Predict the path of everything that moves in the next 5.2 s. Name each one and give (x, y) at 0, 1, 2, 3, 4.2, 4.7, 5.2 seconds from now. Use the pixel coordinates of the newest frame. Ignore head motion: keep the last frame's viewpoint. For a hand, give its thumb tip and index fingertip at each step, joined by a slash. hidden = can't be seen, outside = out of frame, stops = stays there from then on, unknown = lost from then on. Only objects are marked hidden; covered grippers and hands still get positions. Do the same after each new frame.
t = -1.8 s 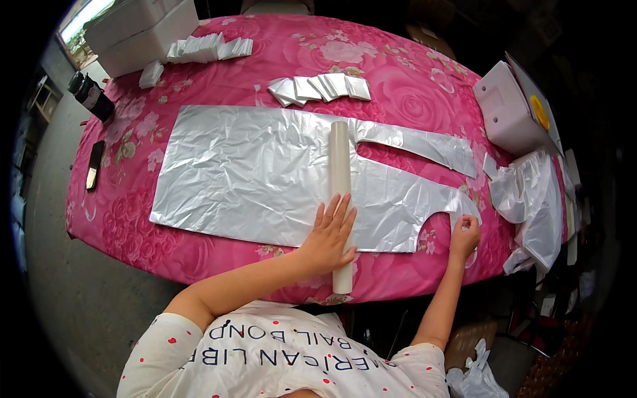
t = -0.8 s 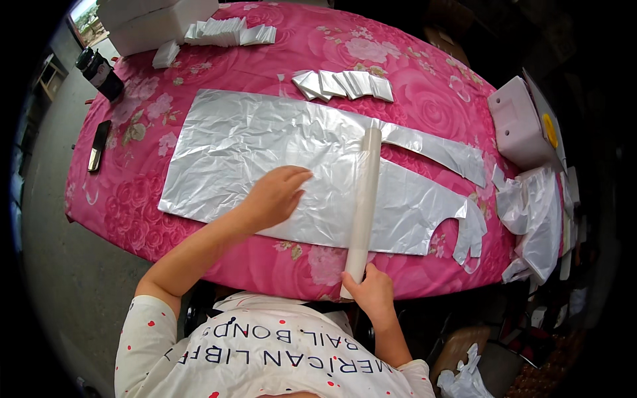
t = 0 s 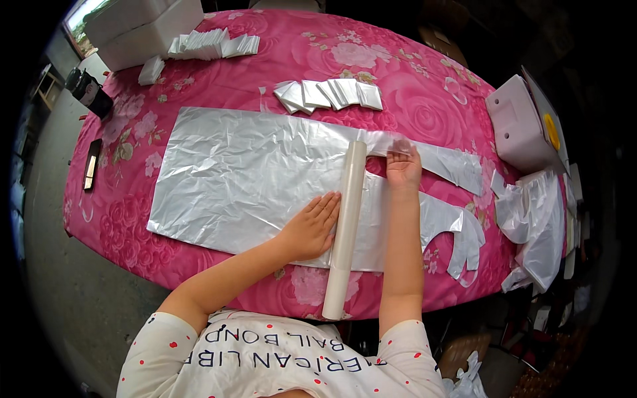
cream plastic tube: (347, 224) (347, 224) (340, 227) (177, 187) (251, 205) (245, 243) (249, 247)
thin translucent plastic apron: (299, 184) (265, 174) (263, 179) (203, 165) (274, 172) (262, 221) (268, 226)
right hand: (414, 146)/(407, 141) (241, 228)/(242, 184) (327, 259)/(331, 218) (163, 187)/(170, 149) (227, 200)/(241, 186) (292, 158)/(292, 165) (302, 162)/(304, 167)

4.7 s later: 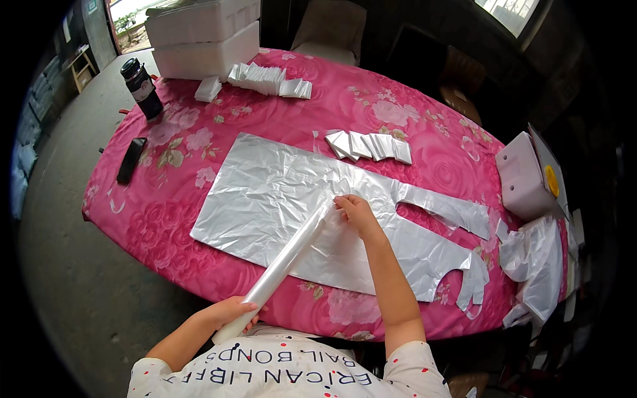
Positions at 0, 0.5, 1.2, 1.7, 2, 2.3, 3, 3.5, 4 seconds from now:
cream plastic tube: (282, 266) (284, 270) (304, 251) (327, 228) (329, 234) (374, 222) (337, 202) (342, 193) (342, 193)
thin translucent plastic apron: (293, 251) (297, 255) (327, 231) (338, 217) (335, 223) (330, 231) (325, 233) (321, 245) (320, 260)
left hand: (257, 307)/(265, 310) (253, 312)/(260, 311) (277, 258)/(290, 239) (316, 309)/(327, 268) unknown
right hand: (337, 196)/(335, 203) (342, 201)/(343, 206) (363, 180)/(363, 184) (364, 174)/(365, 169) (333, 247)/(329, 225) (379, 234)/(383, 215) (345, 211)/(341, 193) (335, 268)/(320, 257) (326, 262)/(322, 251)

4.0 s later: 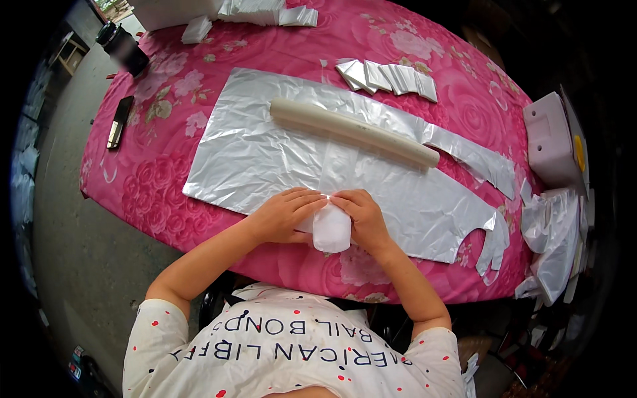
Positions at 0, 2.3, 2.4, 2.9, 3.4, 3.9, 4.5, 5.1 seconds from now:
thin translucent plastic apron: (331, 211) (337, 175) (338, 175) (345, 178) (345, 177) (382, 135) (419, 93) (433, 90)
left hand: (314, 236)/(326, 205) (323, 184)/(315, 163) (324, 183)/(317, 151) (356, 210)/(343, 158) (302, 231)/(309, 218) (242, 285)/(250, 283) (273, 258)/(274, 235) (287, 240)/(293, 216)
right hand: (339, 213)/(334, 200) (349, 183)/(348, 190) (349, 182)/(348, 191) (348, 190)/(353, 193) (320, 175)/(331, 145) (224, 292)/(218, 257) (423, 93)/(420, 94) (390, 164)/(396, 142)

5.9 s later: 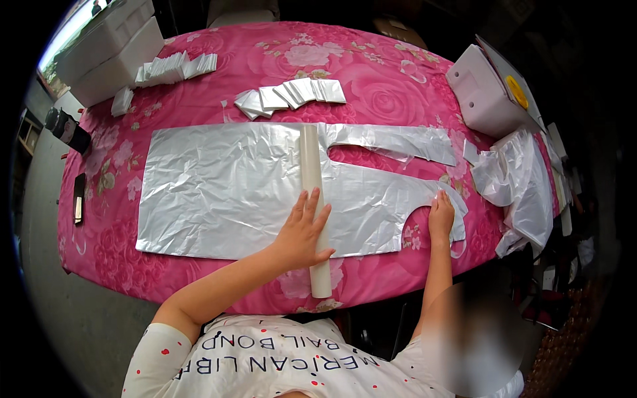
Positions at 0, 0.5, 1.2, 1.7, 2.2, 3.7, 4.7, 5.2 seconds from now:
thin translucent plastic apron: (286, 188) (287, 188) (290, 187) (288, 188) (280, 194) (270, 193) (266, 186) (248, 185)
right hand: (434, 199)/(439, 191) (444, 208)/(446, 203) (446, 203)/(447, 202) (450, 207)/(456, 207) (294, 280)/(302, 259) (336, 131)/(324, 141) (185, 178)/(184, 156) (212, 237)/(204, 208)

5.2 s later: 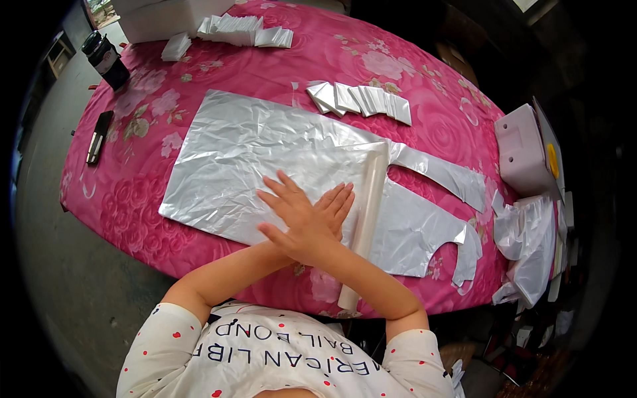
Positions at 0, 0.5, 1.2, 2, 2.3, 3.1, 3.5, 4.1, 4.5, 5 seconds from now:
cream plastic tube: (365, 227) (364, 224) (263, 197) (238, 190) (240, 189) (237, 186) (196, 171) (207, 164) (249, 175) (253, 243)
thin translucent plastic apron: (286, 171) (288, 174) (227, 173) (214, 168) (219, 164) (214, 165) (194, 156) (198, 135) (248, 144) (264, 225)
left hand: (340, 225)/(350, 193) (349, 187)/(349, 157) (178, 177)/(180, 154) (178, 225)/(181, 220) (201, 180)/(203, 174) (199, 212)/(187, 173) (198, 241)/(165, 214) (203, 267)/(229, 241) (230, 245)/(250, 238) (237, 276)/(241, 279)
right hand: (261, 226)/(260, 192) (369, 241)/(373, 216) (246, 255)/(236, 226) (233, 220)/(223, 188) (232, 219)/(222, 185) (245, 213)/(239, 175) (172, 175)/(170, 148) (175, 141)/(188, 129) (222, 163)/(236, 145) (300, 154)/(306, 150)

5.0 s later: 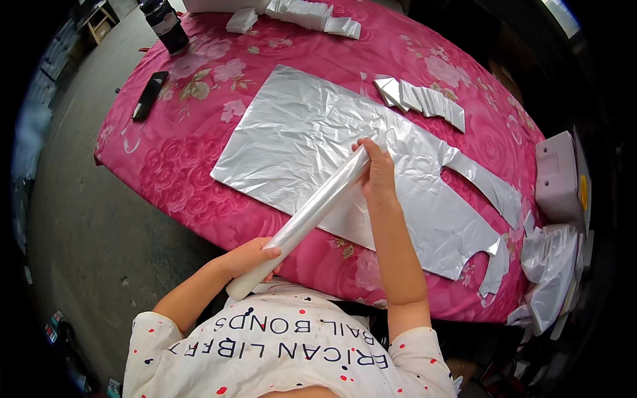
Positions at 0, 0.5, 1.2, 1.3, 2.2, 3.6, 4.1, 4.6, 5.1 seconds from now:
cream plastic tube: (302, 221) (295, 230) (262, 260) (264, 257) (356, 199) (384, 166) (400, 162) stops
thin translucent plastic apron: (318, 203) (312, 212) (391, 191) (394, 190) (380, 184) (364, 206) (362, 221) (361, 236) (374, 186)
left hand: (282, 250)/(283, 255) (270, 272)/(272, 268) (224, 292)/(237, 282) (223, 284)/(235, 274) (329, 270)/(359, 231) (328, 286)/(358, 260) (329, 277)/(344, 269) (340, 249)/(357, 221) (362, 246)/(371, 207)
right hand: (364, 140)/(367, 138) (354, 163)/(354, 169) (448, 158)/(448, 161) (450, 158)/(450, 161) (421, 140)/(425, 137) (399, 179)/(397, 158) (366, 247)/(354, 230) (373, 236)/(367, 224) (376, 203)/(376, 215)

